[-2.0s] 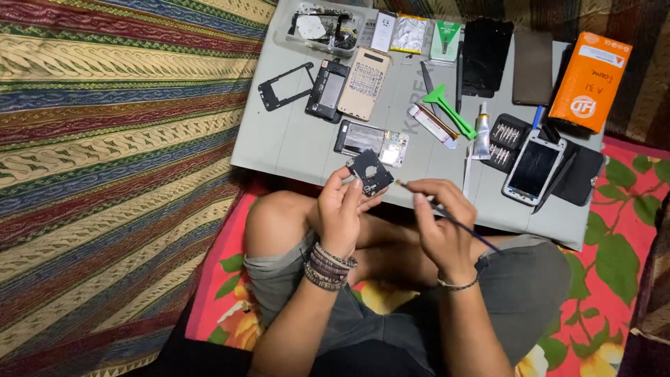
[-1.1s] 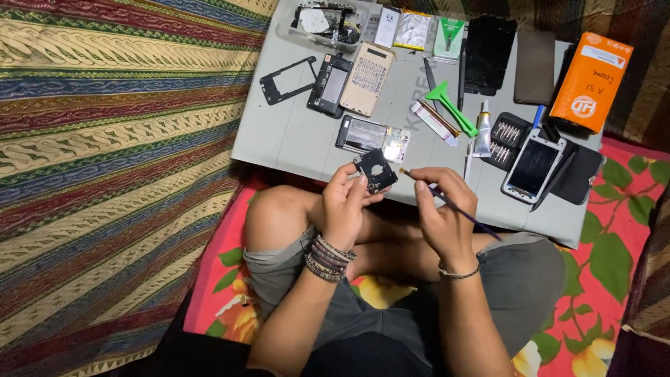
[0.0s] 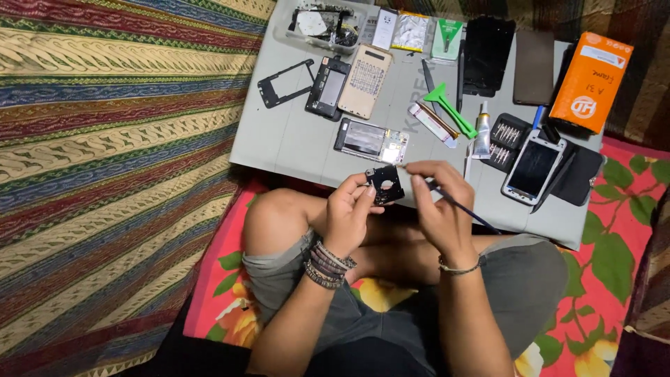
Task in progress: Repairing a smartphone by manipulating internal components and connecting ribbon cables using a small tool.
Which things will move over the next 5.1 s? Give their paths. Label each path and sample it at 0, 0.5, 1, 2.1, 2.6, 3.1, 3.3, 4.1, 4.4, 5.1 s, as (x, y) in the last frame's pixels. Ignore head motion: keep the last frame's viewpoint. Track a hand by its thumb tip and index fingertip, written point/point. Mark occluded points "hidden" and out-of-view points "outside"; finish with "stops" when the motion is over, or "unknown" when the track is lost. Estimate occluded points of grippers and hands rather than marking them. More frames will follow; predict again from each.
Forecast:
small black cover plate with round hole: (385, 184) (381, 178) (364, 173) (383, 169) (397, 165) (400, 140) (397, 142) (401, 146) (403, 142) (397, 147)
thin dark blue brush: (450, 200) (481, 191) (437, 189) (474, 141) stops
left hand: (371, 189)/(378, 177) (367, 184)/(374, 171) (356, 183)/(357, 166) (368, 177)/(372, 151) (383, 160)/(393, 153) (406, 162)/(389, 119) (408, 164)/(389, 120) (394, 165)/(396, 118) (377, 149)/(376, 114) (373, 149)/(383, 132)
right hand: (416, 174)/(408, 171) (452, 169)/(440, 172) (440, 177)/(429, 162) (449, 163)/(480, 138) (414, 163)/(420, 131) (416, 149)/(421, 136) (413, 153)/(419, 140) (404, 163)/(410, 131) (403, 159)/(411, 132) (397, 166)/(404, 139)

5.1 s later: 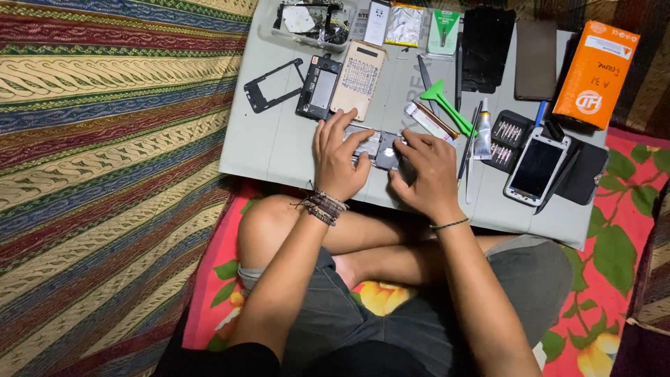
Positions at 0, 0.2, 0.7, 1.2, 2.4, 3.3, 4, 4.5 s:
left hand: (363, 153)/(373, 134) (364, 155)/(375, 138) (364, 158)/(374, 143) (364, 158)/(375, 142) (368, 166)/(374, 163) (361, 171)/(373, 163) (362, 171)/(374, 162) (359, 168)/(369, 158)

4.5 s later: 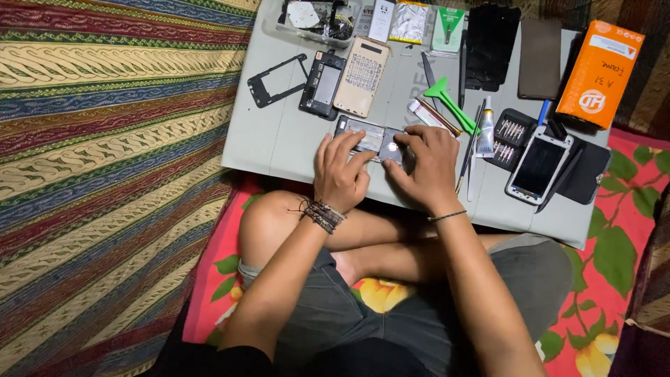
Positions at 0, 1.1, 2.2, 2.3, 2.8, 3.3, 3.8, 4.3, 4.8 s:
left hand: (362, 164)/(372, 155) (398, 159)/(384, 156) (400, 162)/(395, 137) (402, 159)/(395, 132) (403, 160)/(398, 131) (401, 158)/(396, 146) (396, 159)/(390, 155) (395, 157)/(398, 133) (391, 158)/(392, 154)
right hand: (384, 160)/(396, 137) (411, 149)/(412, 138) (407, 149)/(408, 137) (413, 147)/(413, 134) (404, 148)/(407, 135) (399, 150)/(404, 136) stops

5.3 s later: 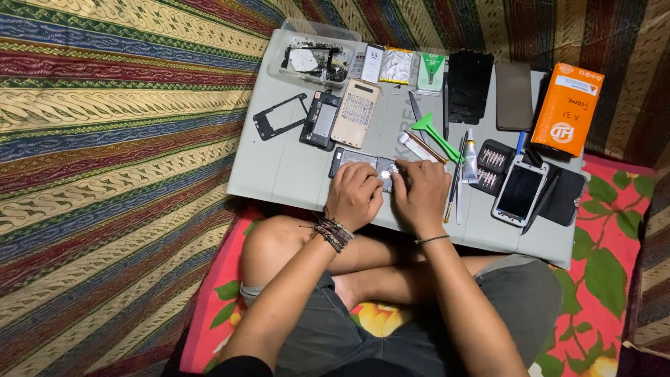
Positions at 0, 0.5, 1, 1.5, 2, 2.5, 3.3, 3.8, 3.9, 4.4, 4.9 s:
left hand: (381, 185)/(380, 183) (388, 186)/(387, 163) (386, 179)/(387, 163) (386, 180)/(388, 164) (392, 188)/(389, 162) (391, 190)/(397, 162) (399, 180)/(400, 158) (398, 194)/(397, 158) (396, 196)/(396, 158) (397, 198)/(397, 158) (397, 209)/(395, 165)
right hand: (393, 174)/(397, 164) (390, 183)/(396, 163) (388, 186)/(395, 164) (390, 185)/(397, 163) (407, 178)/(406, 162) stops

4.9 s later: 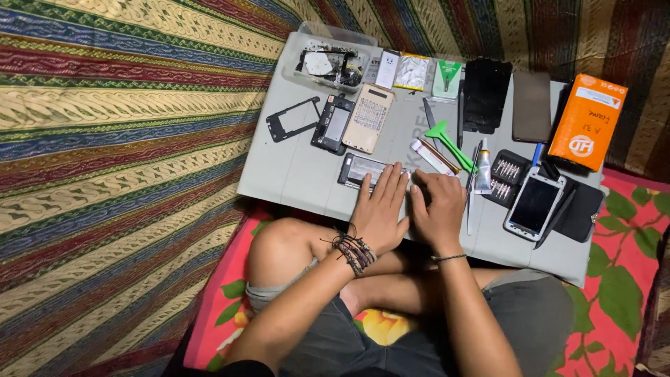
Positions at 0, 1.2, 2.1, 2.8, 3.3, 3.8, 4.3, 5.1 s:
left hand: (406, 218)/(406, 173) (404, 201)/(407, 165) (397, 204)/(396, 167) (397, 196)/(397, 168) (394, 193)/(397, 172) stops
right hand: (412, 187)/(415, 171) (408, 188)/(411, 175) (399, 192)/(399, 170) (396, 191)/(400, 171) (392, 188)/(397, 174) (392, 189)/(398, 172) (394, 191)/(397, 173) (399, 192)/(399, 172)

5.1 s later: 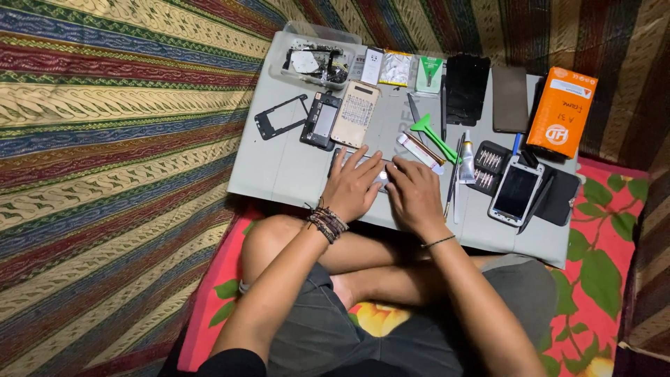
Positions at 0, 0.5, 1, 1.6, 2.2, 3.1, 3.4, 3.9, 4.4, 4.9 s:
silver metal tweezers: (456, 194) (456, 194) (456, 194) (456, 194) (456, 194) (456, 194) (456, 194) (456, 194) (465, 169) (455, 170)
right hand: (388, 185)/(387, 165) (385, 189)/(387, 165) (385, 192)/(388, 168) (385, 187)/(390, 165) (385, 183)/(390, 163) (389, 198)/(401, 171) (383, 205)/(395, 174) (433, 207)/(440, 202) (451, 195)/(453, 188) (457, 203)/(461, 185)

